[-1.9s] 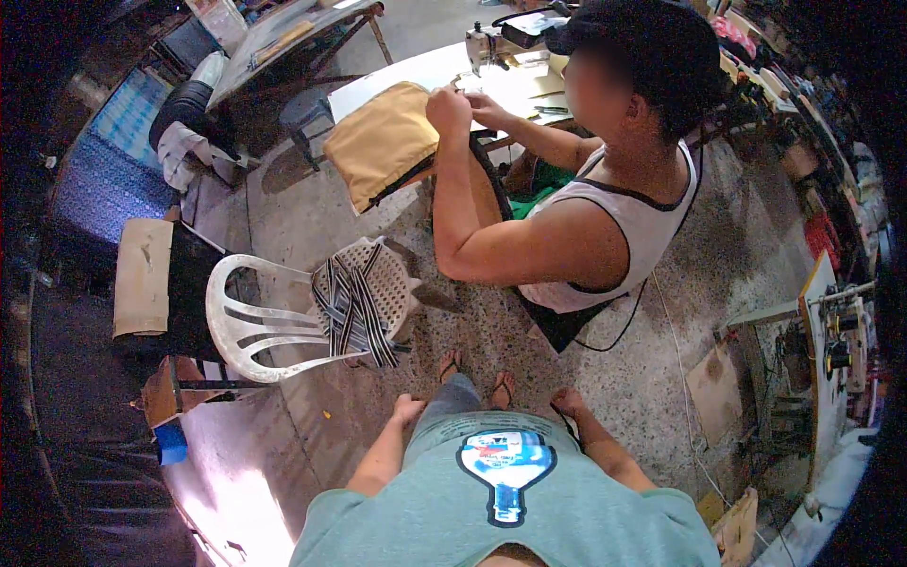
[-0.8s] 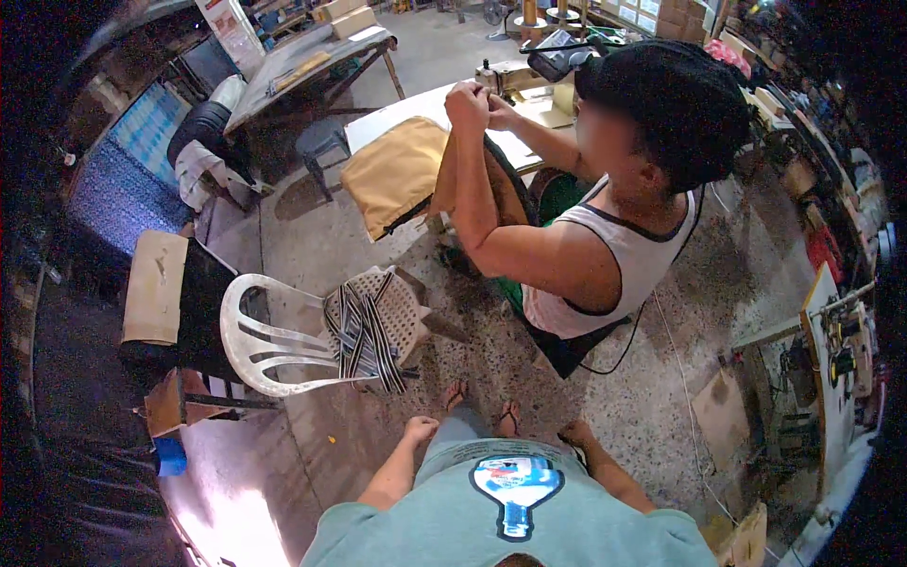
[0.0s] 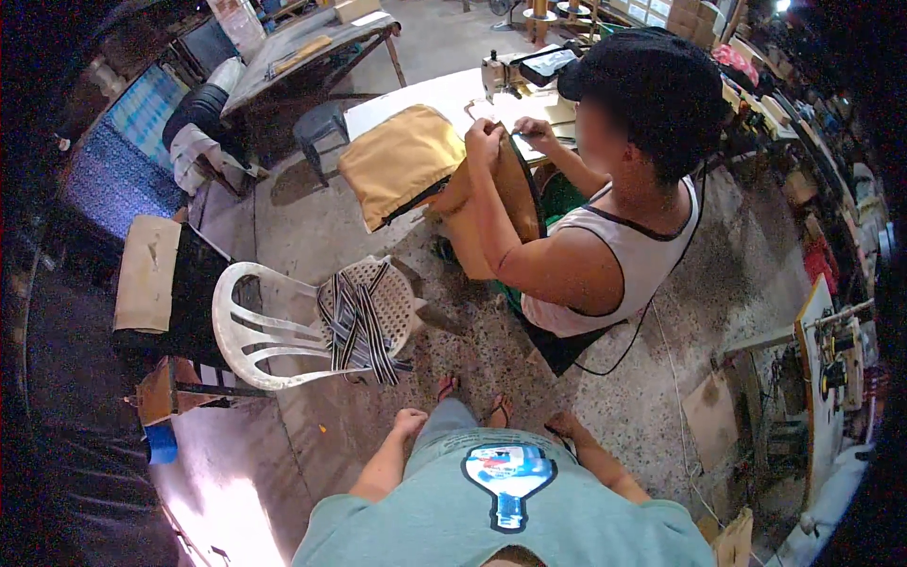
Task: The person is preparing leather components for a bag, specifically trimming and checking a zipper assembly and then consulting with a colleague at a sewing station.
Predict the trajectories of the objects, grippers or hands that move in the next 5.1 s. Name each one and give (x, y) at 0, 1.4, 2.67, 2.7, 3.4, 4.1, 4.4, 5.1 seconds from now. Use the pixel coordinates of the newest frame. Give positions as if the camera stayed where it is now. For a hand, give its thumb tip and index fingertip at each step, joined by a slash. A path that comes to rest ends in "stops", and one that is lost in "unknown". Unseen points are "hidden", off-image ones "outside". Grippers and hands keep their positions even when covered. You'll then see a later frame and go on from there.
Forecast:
left hand: (421, 419)/(421, 419) (421, 421)/(422, 421) (444, 443)/(444, 451) (444, 454)/(441, 454) (502, 469)/(501, 461) (641, 408)/(639, 383) (699, 309)/(695, 306) (777, 170)/(773, 174)
right hand: (541, 427)/(549, 424) (537, 422)/(546, 426) (523, 472)/(522, 474) (512, 470)/(511, 471) (541, 491)/(547, 485) (661, 417)/(660, 418) (691, 364)/(690, 373) (746, 264)/(745, 275)

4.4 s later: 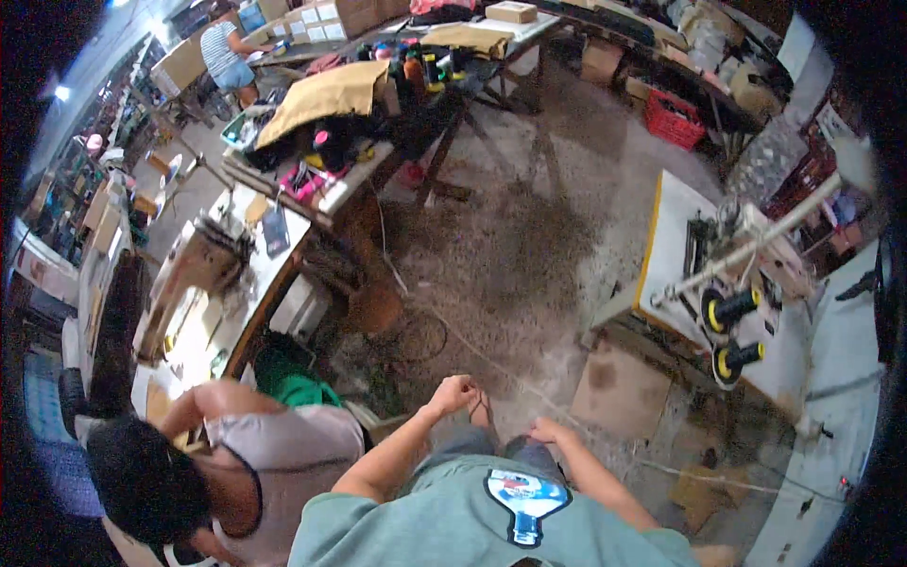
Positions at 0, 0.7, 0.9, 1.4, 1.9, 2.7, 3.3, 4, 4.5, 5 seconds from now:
black zipper strip: hidden (448, 38) (448, 38) (448, 38) (405, 38) (421, 8) (411, 11) (408, 16) (406, 17) (416, 15)
large black scissors: hidden (377, 44) (377, 44) (377, 44) (377, 44) (377, 44) (377, 44) (363, 63) (385, 31) (430, 15)
left hand: (477, 398)/(475, 392) (521, 95)/(522, 103) (500, 67)/(498, 72) (453, 39)/(434, 43) (420, 52)/(400, 61) (424, 29)/(415, 23) (413, 24)/(408, 27) (398, 25)/(400, 30) (400, 26)/(394, 29) (395, 20)/(393, 23)
right hand: (522, 435)/(531, 438) (559, 237)/(567, 248) (561, 195)/(564, 200) (517, 73)/(515, 72) (474, 36)/(470, 33) (413, 17)/(410, 20) (413, 22)/(410, 25) (372, 65)/(367, 61) (391, 33)/(386, 40) (433, 16)/(432, 22)

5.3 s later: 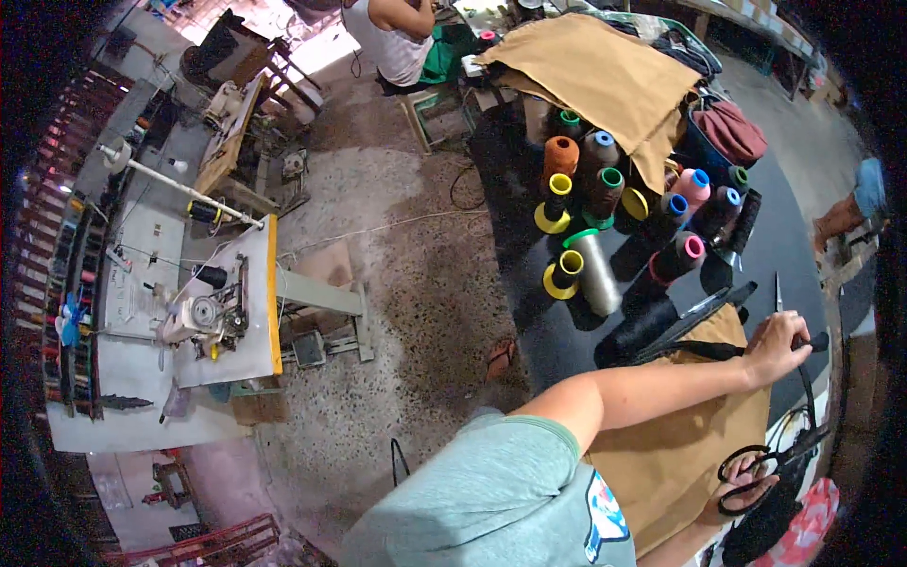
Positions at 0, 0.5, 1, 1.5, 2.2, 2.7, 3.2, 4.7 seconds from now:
black zipper strip: (740, 352) (737, 352) (739, 353) (740, 353) (739, 353) (755, 353) (794, 347) (787, 368)
large black scissors: (774, 459) (756, 456) (755, 457) (753, 453) (751, 455) (739, 467) (764, 455) (791, 434)
left hand: (805, 349)/(798, 342) (804, 349)/(799, 340) (805, 348)/(800, 340) (805, 342)/(799, 335) (805, 341)/(799, 334) (802, 343)/(798, 346) (790, 355)/(790, 345) (811, 361)/(807, 366)
right hand: (772, 477)/(765, 453) (756, 472)/(743, 455) (753, 473)/(742, 454) (747, 467)/(740, 454) (744, 468)/(741, 456) (738, 472)/(730, 463) (747, 463)/(747, 462) (797, 432)/(780, 439)

